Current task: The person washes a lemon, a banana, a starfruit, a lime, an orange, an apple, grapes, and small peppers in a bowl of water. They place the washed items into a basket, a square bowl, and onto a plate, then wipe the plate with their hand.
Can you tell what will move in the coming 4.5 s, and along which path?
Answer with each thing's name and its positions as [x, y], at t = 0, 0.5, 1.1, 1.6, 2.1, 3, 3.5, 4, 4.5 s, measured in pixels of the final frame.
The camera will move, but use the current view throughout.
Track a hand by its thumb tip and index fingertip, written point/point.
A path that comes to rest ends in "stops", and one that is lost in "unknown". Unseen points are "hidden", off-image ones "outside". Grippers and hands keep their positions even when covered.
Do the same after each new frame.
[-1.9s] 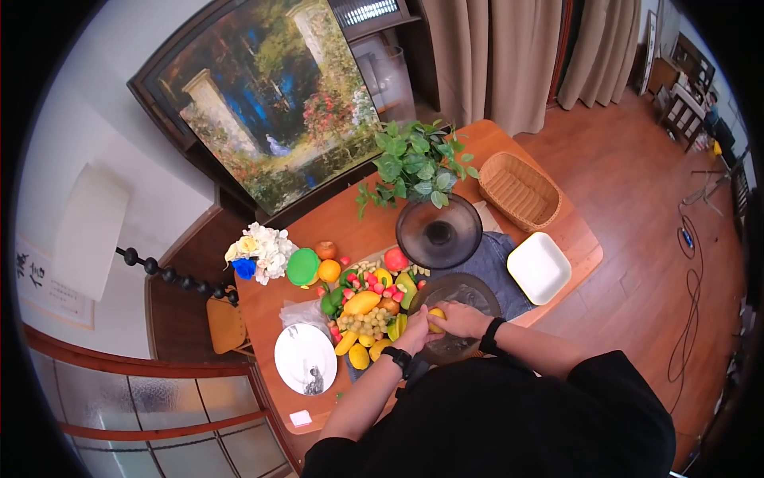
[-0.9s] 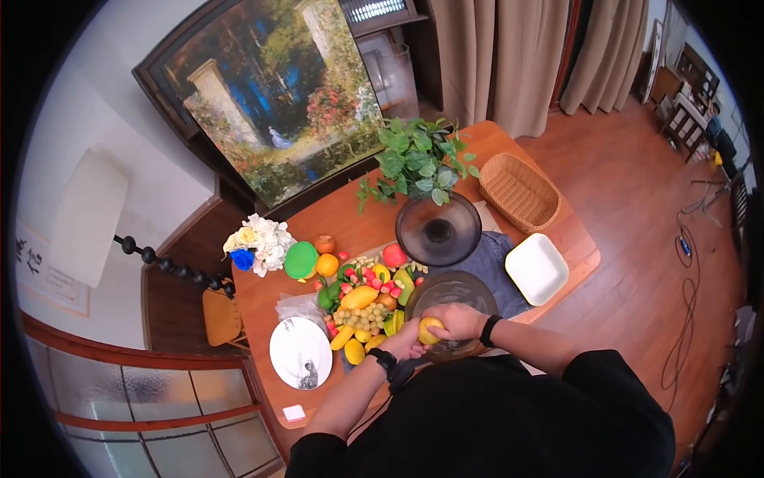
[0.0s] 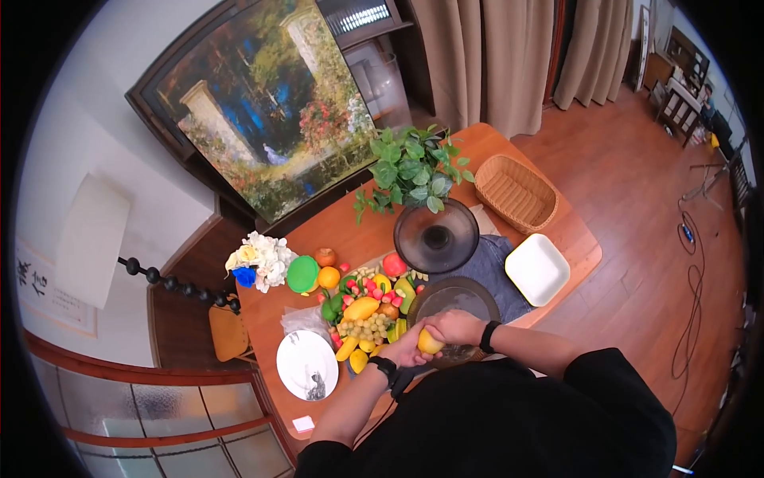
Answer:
yellow lemon: [430, 341] [439, 336] [437, 334] [436, 326] [438, 331] [445, 327] [442, 337] [441, 313] [455, 303]
left hand: [425, 317]/[440, 335] [436, 321]/[429, 326] [432, 314]/[437, 328] [424, 314]/[438, 329] [433, 321]/[423, 326] [451, 338]/[445, 324] [448, 356]/[438, 352] [438, 337]/[430, 346] [433, 332]/[427, 324]
right hand: [430, 326]/[432, 325] [441, 326]/[446, 338] [439, 314]/[435, 321] [435, 310]/[439, 320] [460, 299]/[464, 303] [440, 312]/[446, 319] [447, 350]/[438, 328] [446, 327]/[441, 298] [454, 314]/[459, 291]

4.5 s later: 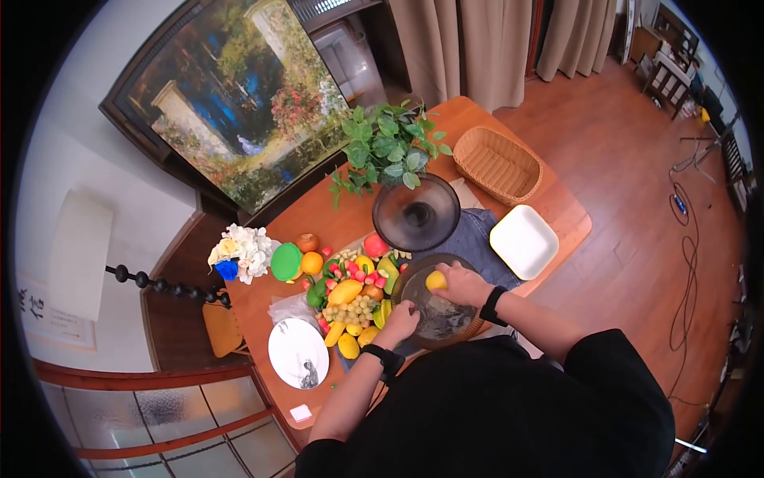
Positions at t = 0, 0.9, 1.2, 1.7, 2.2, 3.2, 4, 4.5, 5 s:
yellow lemon: [437, 281] [426, 313] [423, 313] [427, 311] [429, 309] [431, 304] [420, 308] [426, 304] [429, 297]
left hand: [418, 312]/[412, 304] [430, 324]/[419, 301] [429, 324]/[412, 306] [433, 315]/[421, 298] [429, 301]/[417, 304] [426, 294]/[423, 296] [415, 301]/[420, 305] [416, 285]/[421, 302] [411, 302]/[414, 301]
right hand: [437, 292]/[441, 269] [426, 314]/[429, 314] [440, 277]/[447, 280] [442, 282]/[447, 286] [447, 283]/[452, 283] [439, 278]/[448, 279] [436, 296]/[434, 296] [430, 320]/[421, 291] [438, 308]/[430, 286]

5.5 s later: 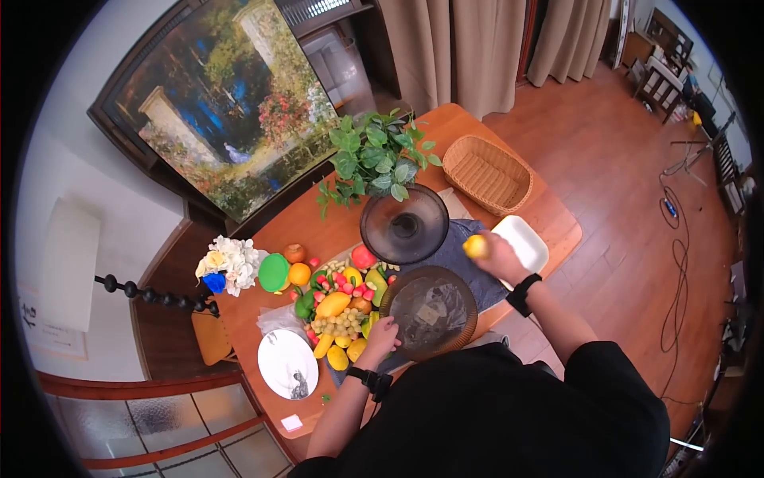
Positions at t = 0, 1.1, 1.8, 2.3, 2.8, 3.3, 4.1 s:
yellow lemon: [476, 246] [509, 234] stops
short plump yellow-orange banana: [333, 305] [333, 305] [329, 302] [325, 301] [398, 317] [411, 320] [413, 321]
left hand: [396, 325]/[394, 318] [326, 304]/[320, 291] [345, 305]/[339, 295] [329, 300]/[318, 292] [389, 328]/[387, 310] [405, 330]/[398, 312] [417, 330]/[409, 314]
right hand: [477, 256]/[481, 232] [513, 242]/[522, 231] [517, 269]/[526, 256] [507, 273]/[516, 258] [451, 294]/[449, 292] [433, 295]/[433, 298] [422, 330]/[416, 311]

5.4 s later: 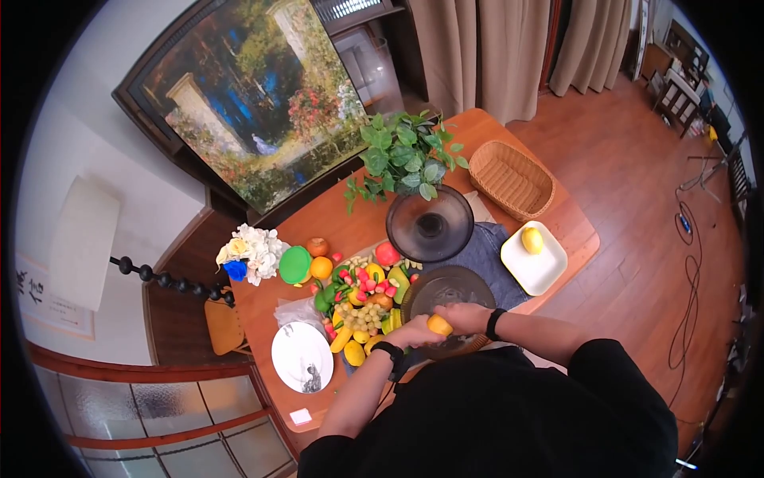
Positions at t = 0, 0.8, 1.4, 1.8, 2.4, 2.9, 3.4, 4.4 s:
left hand: [443, 339]/[438, 330] [430, 346]/[426, 341] [436, 335]/[434, 317] [442, 329]/[426, 316] [438, 332]/[430, 331] [440, 330]/[441, 323] [432, 320]/[434, 310] [437, 333]/[441, 314]
right hand: [449, 328]/[438, 317] [449, 320]/[440, 311] [448, 330]/[445, 317] [455, 306]/[456, 300] [457, 294]/[457, 299] [449, 325]/[432, 298] [443, 338]/[447, 332] [442, 342]/[443, 336]

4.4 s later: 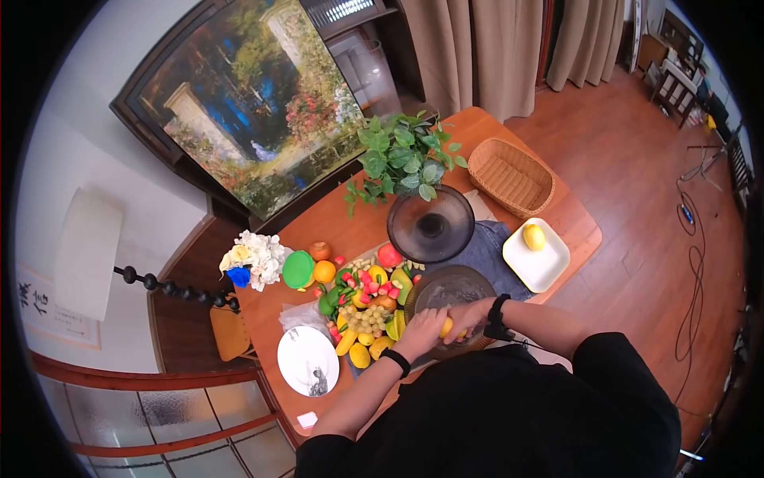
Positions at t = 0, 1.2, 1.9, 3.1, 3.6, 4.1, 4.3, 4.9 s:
left hand: [441, 333]/[444, 314] [444, 348]/[439, 322] [451, 329]/[445, 334] [442, 327]/[430, 322] [442, 330]/[436, 320] [439, 320]/[440, 304] [437, 335]/[438, 313] [439, 344]/[434, 338]
right hand: [446, 342]/[447, 336] [454, 338]/[448, 323] [456, 315]/[454, 309] [456, 294]/[459, 294] [450, 309]/[439, 295] [445, 335]/[444, 319] [441, 344]/[443, 332] [445, 332]/[441, 318]

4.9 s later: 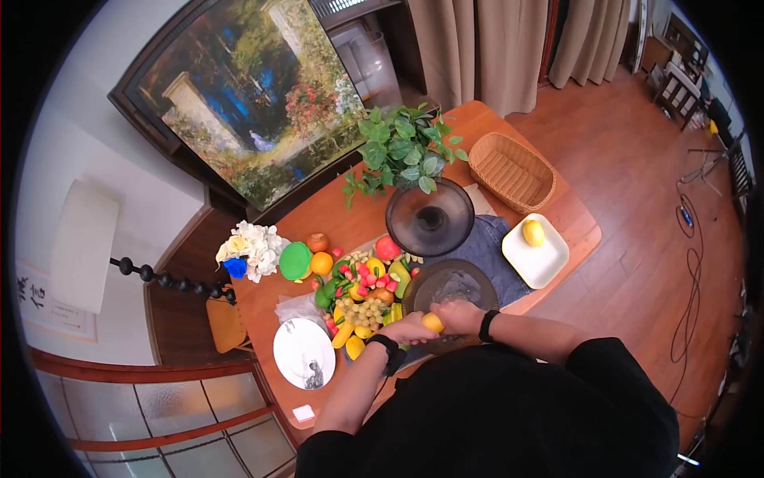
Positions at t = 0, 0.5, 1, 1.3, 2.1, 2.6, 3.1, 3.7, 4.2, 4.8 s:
left hand: [437, 339]/[432, 332] [443, 332]/[429, 315] [441, 324]/[429, 314] [440, 321]/[426, 320] [449, 335]/[443, 336] [444, 323]/[435, 327] [437, 319]/[421, 318] [434, 316]/[417, 313] [435, 312]/[425, 326] [427, 304]/[420, 308]
right hand: [443, 326]/[439, 312] [452, 329]/[455, 318] [455, 305]/[455, 314] [452, 290]/[452, 297] [440, 293]/[449, 303] [442, 300]/[443, 298] [441, 291]/[435, 298] [446, 291]/[442, 297] [444, 304]/[436, 289] [437, 330]/[436, 306]

